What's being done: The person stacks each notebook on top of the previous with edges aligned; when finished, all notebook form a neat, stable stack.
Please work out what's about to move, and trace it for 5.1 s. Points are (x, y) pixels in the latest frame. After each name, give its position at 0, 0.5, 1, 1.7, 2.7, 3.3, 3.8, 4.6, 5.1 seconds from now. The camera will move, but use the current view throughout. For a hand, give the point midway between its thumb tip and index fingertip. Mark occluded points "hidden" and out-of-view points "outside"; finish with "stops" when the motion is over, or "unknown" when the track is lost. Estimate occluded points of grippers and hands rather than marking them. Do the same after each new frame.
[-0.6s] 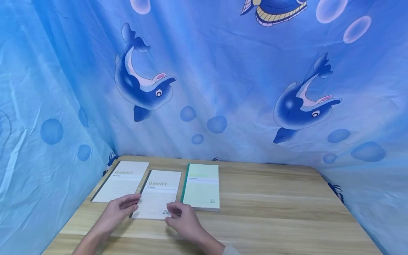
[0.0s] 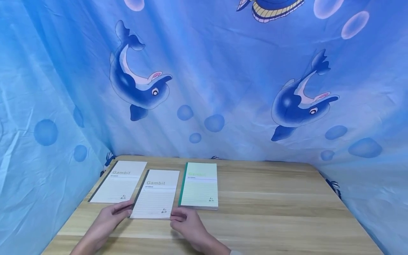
white notebook with dark spine: (156, 193) (156, 194) (153, 194) (153, 191) (170, 179) (197, 178) (200, 182) stops
left hand: (127, 207) (126, 204) (126, 204) (123, 204) (143, 195) (173, 191) (178, 194) stops
right hand: (166, 221) (165, 221) (166, 222) (165, 217) (186, 203) (211, 200) (215, 202) (214, 204) (214, 198)

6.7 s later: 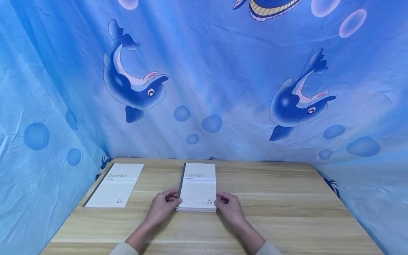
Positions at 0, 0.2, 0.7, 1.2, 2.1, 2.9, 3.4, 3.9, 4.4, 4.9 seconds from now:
cream-white notebook with dark spine: (114, 185) (114, 185) (114, 185) (114, 185) (116, 185) (115, 187) (114, 187) (118, 178) (129, 172) (156, 171)
left hand: (175, 198) (174, 197) (128, 182) (85, 190) (85, 196) (80, 197) (81, 197) (88, 187) (100, 184) (130, 185)
right hand: (212, 200) (212, 199) (201, 183) (154, 188) (121, 208) (121, 210) (123, 208) (127, 199) (140, 191) (170, 190)

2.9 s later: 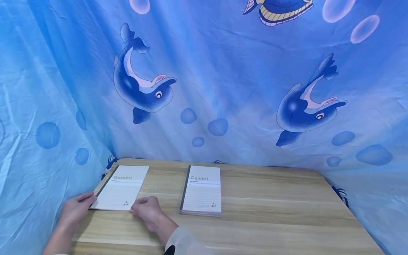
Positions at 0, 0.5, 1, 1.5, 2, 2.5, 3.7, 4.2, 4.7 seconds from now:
cream-white notebook with dark spine: (120, 187) (120, 187) (123, 179) (135, 172) (161, 173) (190, 181) (203, 187) stops
left hand: (85, 196) (87, 196) (94, 187) (106, 184) (136, 186) (165, 194) (180, 199) stops
right hand: (126, 210) (128, 209) (132, 200) (146, 192) (175, 192) (203, 199) (216, 204) stops

